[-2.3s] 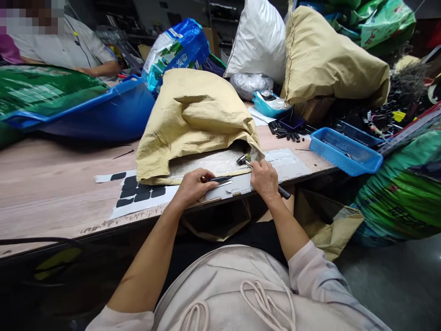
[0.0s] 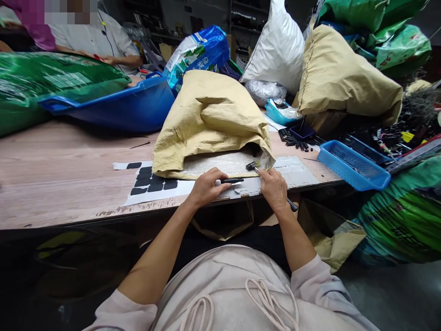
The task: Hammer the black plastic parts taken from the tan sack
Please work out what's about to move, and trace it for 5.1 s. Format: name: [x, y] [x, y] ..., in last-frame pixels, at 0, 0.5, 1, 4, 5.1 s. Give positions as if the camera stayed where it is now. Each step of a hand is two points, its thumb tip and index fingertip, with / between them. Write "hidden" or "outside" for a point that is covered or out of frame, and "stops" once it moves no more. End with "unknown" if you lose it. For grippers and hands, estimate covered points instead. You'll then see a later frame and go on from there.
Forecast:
left hand: [230, 185]/[228, 183] [228, 220]/[226, 220] [229, 230]/[229, 230] unknown

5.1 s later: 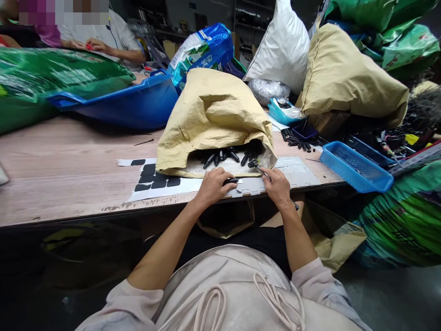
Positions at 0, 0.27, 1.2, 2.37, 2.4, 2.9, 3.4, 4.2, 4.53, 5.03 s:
small hammer: [266, 176] [265, 180] [244, 192] [261, 181] [261, 181] [263, 181] [264, 181] [263, 181] [264, 180] [248, 185]
black plastic part: [230, 181] [228, 182] [226, 181] [229, 183] [229, 183] [244, 223] hidden hidden hidden hidden
black plastic part: [209, 161] [209, 161] [209, 161] [209, 161] [209, 161] [209, 161] [209, 161] [207, 160] [232, 181] [231, 180]
left hand: [235, 184]/[234, 181] [232, 186]/[231, 182] [230, 186]/[232, 180] [230, 186]/[232, 183] [230, 186]/[231, 183] [242, 222]/[245, 217] unknown
right hand: [265, 176]/[260, 169] [262, 181]/[256, 170] [245, 195]/[238, 186] [263, 185]/[255, 175] [264, 185]/[256, 175] [264, 184]/[256, 175] [265, 184]/[256, 175] [265, 184]/[256, 175] [264, 183]/[257, 175] [251, 188]/[242, 177]

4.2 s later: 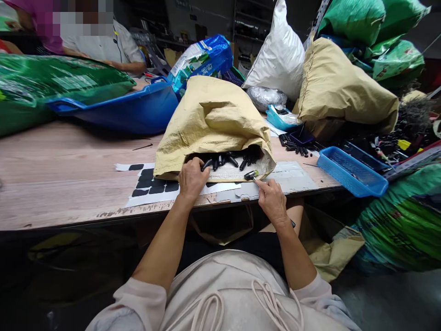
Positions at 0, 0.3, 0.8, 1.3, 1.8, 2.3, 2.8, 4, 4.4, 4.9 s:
small hammer: [262, 186] [262, 185] [246, 189] [247, 188] [263, 180] [263, 180] [263, 181] [264, 180] [249, 185] [242, 187]
black plastic part: [206, 165] [230, 185] [229, 184] [230, 183] [231, 185] [242, 224] hidden hidden hidden hidden
black plastic part: hidden [206, 164] [206, 164] [206, 164] [206, 164] [206, 164] [206, 164] [229, 184] stops
left hand: [208, 168]/[206, 167] [231, 188]/[230, 185] [230, 188]/[233, 184] [230, 188]/[232, 184] [230, 188]/[231, 185] [238, 228]/[241, 224] unknown
right hand: [263, 188]/[254, 180] [263, 188]/[256, 179] [249, 192]/[241, 181] [250, 192]/[242, 184] [263, 182]/[257, 175] [263, 181]/[258, 175] [263, 180]/[258, 175] [263, 180]/[259, 175] [250, 186]/[244, 178] [244, 190]/[236, 181]

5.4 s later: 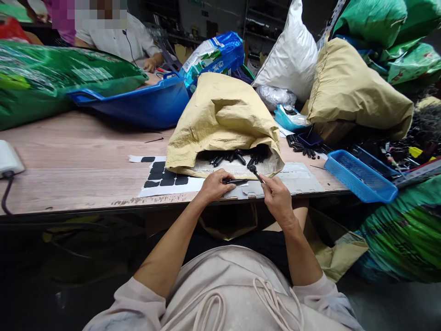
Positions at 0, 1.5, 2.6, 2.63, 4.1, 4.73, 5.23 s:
small hammer: [263, 181] [270, 183] [270, 184] [270, 184] [250, 185] [267, 181] [268, 182]
black plastic part: [218, 161] [218, 161] [235, 177] [235, 178] [233, 180] [235, 180] hidden
right hand: [264, 184]/[257, 174] [269, 182]/[263, 175] [269, 182]/[263, 175] [269, 182]/[263, 175] [252, 188]/[244, 179] [267, 181]/[262, 176] [267, 180]/[262, 176]

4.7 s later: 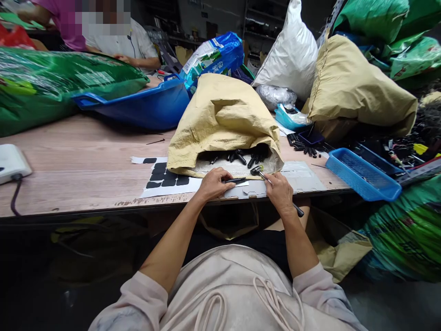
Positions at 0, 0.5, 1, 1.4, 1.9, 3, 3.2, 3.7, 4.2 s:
small hammer: [268, 181] [268, 182] [269, 182] [268, 182] [268, 182] [268, 182] [268, 182] [251, 185] [245, 190]
black plastic part: [214, 159] [214, 159] [214, 159] [214, 159] [214, 159] [231, 178] [232, 180] [233, 181] [228, 182]
left hand: [233, 184]/[232, 181] [241, 223]/[244, 222] [227, 217]/[228, 207] [231, 221]/[233, 217] [235, 180]/[236, 182] [231, 184]/[230, 179] [231, 184]/[230, 179] [233, 186]/[231, 182] [233, 186]/[230, 183]
right hand: [267, 181]/[262, 176] [267, 180]/[262, 176] [267, 180]/[262, 176] [267, 180]/[262, 176] [266, 180]/[262, 176] [265, 181]/[262, 176] [266, 181]/[262, 176] [252, 186]/[245, 178] [248, 191]/[240, 182]

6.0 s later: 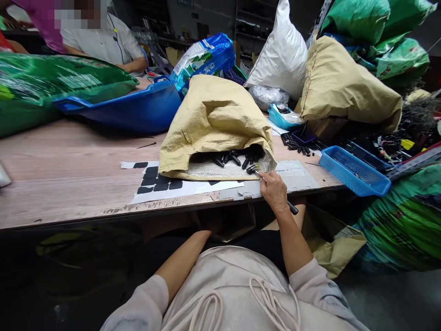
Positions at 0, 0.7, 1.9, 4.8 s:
black plastic part: [219, 162] [219, 160] [231, 185] hidden

